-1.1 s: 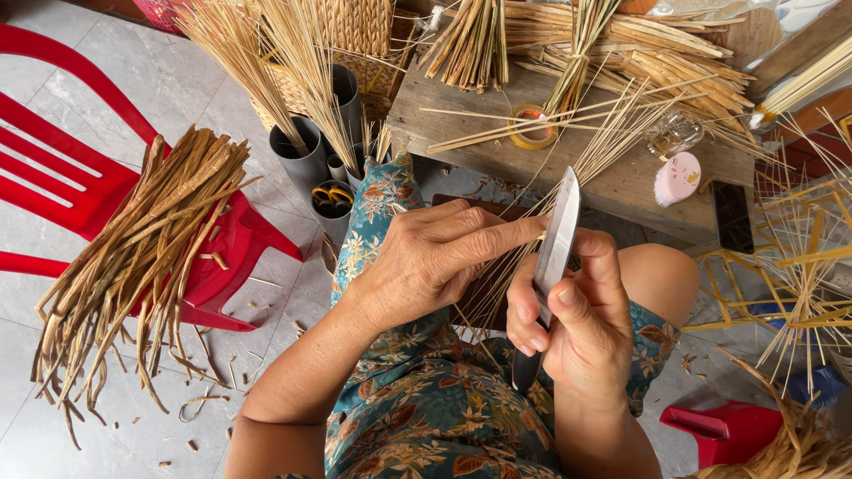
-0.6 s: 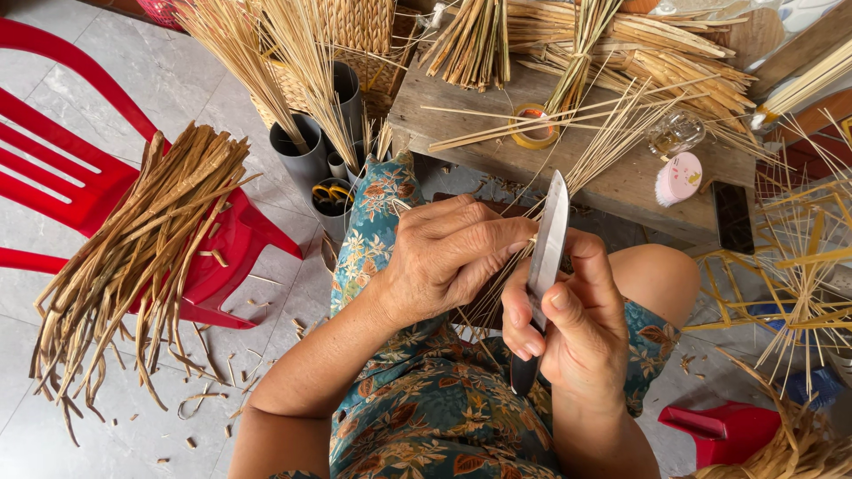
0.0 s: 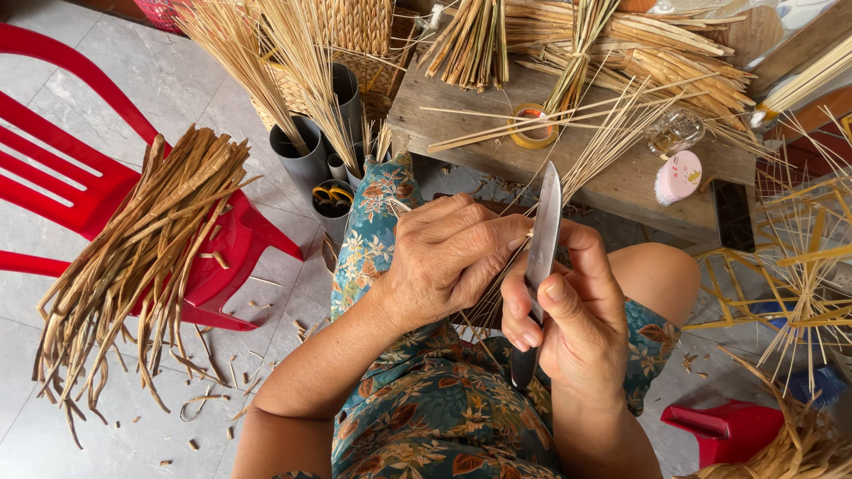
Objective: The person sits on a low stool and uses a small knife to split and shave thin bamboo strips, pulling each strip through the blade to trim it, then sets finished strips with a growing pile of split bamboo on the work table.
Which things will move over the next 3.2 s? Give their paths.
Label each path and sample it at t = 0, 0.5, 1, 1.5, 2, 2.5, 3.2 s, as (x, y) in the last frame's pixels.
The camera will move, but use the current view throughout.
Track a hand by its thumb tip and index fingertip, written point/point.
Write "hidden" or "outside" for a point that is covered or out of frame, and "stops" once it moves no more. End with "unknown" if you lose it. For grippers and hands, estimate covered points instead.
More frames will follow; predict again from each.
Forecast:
left hand: (514, 245)/(525, 225) (516, 247)/(524, 227) (517, 235)/(525, 220) (509, 227)/(524, 213) (509, 226)/(524, 210) (508, 230)/(522, 212) (515, 223)/(514, 209)
right hand: (561, 282)/(545, 230) (559, 274)/(544, 229) (576, 270)/(552, 219) (564, 279)/(550, 215) (558, 279)/(545, 218) (557, 286)/(543, 218) (570, 284)/(542, 236)

